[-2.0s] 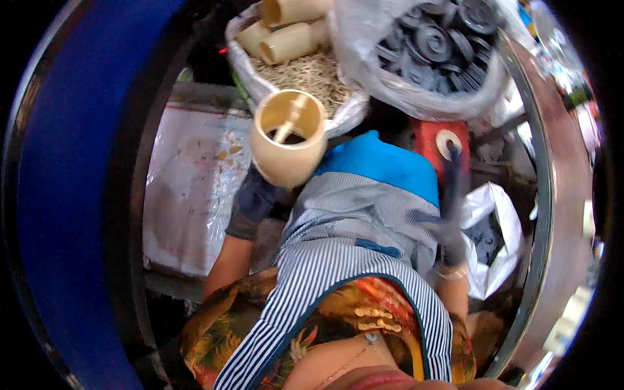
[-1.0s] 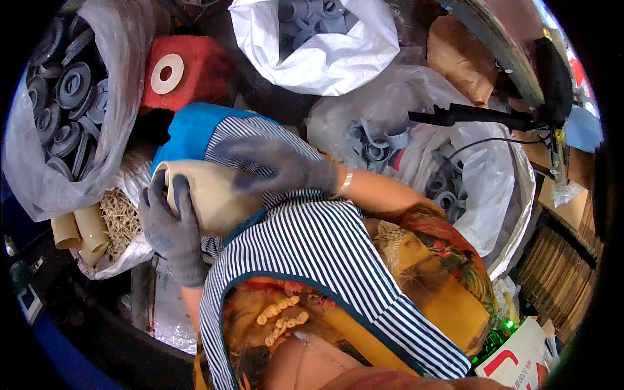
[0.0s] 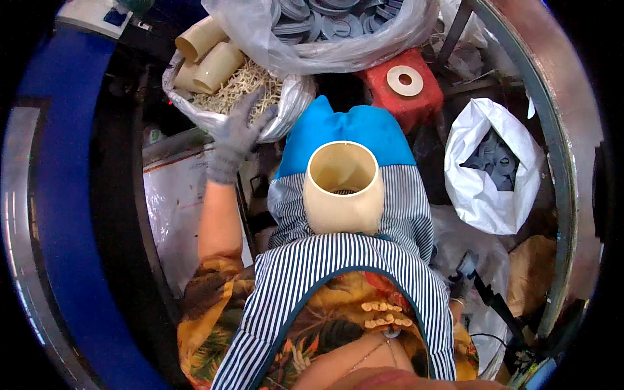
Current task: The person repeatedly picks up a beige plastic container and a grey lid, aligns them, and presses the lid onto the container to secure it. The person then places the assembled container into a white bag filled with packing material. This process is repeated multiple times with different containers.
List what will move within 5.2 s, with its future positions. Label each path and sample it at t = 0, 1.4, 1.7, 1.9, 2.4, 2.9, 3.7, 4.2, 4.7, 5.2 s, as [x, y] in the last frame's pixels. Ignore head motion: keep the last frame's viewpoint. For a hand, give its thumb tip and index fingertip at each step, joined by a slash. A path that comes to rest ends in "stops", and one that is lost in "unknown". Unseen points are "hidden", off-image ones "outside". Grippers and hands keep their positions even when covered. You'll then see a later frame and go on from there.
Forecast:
beige plastic jug body: [343, 190] [351, 176] [349, 174] [349, 175] [342, 174] [367, 75] [389, 61] [301, 88] [285, 105] [262, 111]
grey jug top with spout and handle: hidden [354, 101] [352, 98] [346, 104] [332, 107] [349, 8] [403, 27] [238, 87] [220, 113] [200, 132]
brown wooden block: hidden hidden hidden hidden hidden [464, 94] [484, 59] hidden hidden hidden
left hand: [274, 111]/[261, 90] [338, 116]/[353, 121] [363, 112]/[368, 116] [359, 122]/[363, 113] [347, 135]/[346, 115] [370, 52]/[347, 17] [418, 29]/outside [259, 102]/[251, 85] [240, 127]/[235, 120] [248, 151]/[218, 126]
right hand: [453, 274]/[458, 267] [398, 106]/[392, 101] [396, 110]/[392, 101] [391, 119]/[387, 104] [392, 98]/[387, 82] [464, 96]/[472, 85] [491, 51]/[491, 42] [384, 53]/[381, 38] [299, 42]/[297, 34] [294, 46]/[292, 42]

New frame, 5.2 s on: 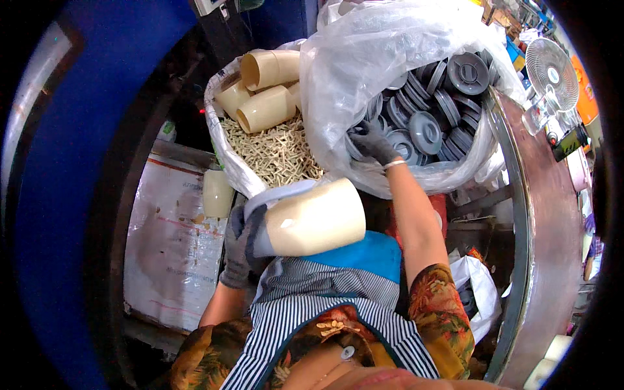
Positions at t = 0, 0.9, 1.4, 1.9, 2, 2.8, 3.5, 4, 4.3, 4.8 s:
beige plastic jug body: [314, 218] [353, 280] [434, 302] [573, 293] [566, 290] stops
grey jug top with spout and handle: [258, 224] [277, 297] [496, 281] hidden hidden hidden hidden hidden hidden hidden
beige plastic jug body: [217, 193] [217, 193] [217, 193] [226, 186] [215, 193] [328, 289] [347, 285] [239, 259] [296, 268] [342, 293]
beige plastic sprue: hidden hidden hidden hidden hidden hidden [341, 295] [356, 280] hidden hidden
left hand: [278, 239]/[264, 205] [281, 295]/[281, 267] [328, 295]/[332, 227] [217, 200]/[224, 202] [205, 200]/[207, 203] [333, 323]/[332, 308] [311, 312]/[333, 227] [212, 272]/[192, 206] [278, 229]/[292, 194] [363, 269]/[371, 239]
right hand: [352, 136]/[352, 129] [379, 267]/[386, 246] [427, 306]/[453, 287] [563, 307]/[576, 301] [549, 284]/[562, 274] [324, 319]/[358, 278] [329, 319]/[383, 276] [363, 274]/[373, 259] [356, 224]/[376, 203] outside

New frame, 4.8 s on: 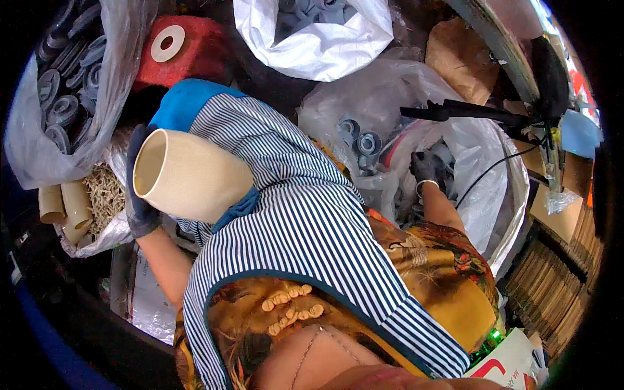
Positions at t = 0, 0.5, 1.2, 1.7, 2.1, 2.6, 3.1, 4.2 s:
beige plastic jug body: [193, 176] [192, 171] [169, 185] [167, 186] [183, 177] [172, 181] [180, 175] [176, 182]
grey jug top with spout and handle: hidden hidden hidden hidden [155, 92] [146, 111] [156, 104] [157, 135]
left hand: [143, 162]/[142, 130] [136, 188]/[137, 144] [133, 153]/[157, 121] [140, 152]/[147, 128] [164, 143]/[150, 122] [116, 136]/[147, 112] [163, 138]/[146, 109] [151, 154]/[152, 131]
right hand: [409, 153]/[412, 154] [364, 154]/[367, 144] [382, 136]/[386, 123] [392, 104]/[388, 91] [181, 49]/[181, 65] [167, 71]/[181, 85] [177, 69]/[182, 85] [171, 49]/[177, 31]

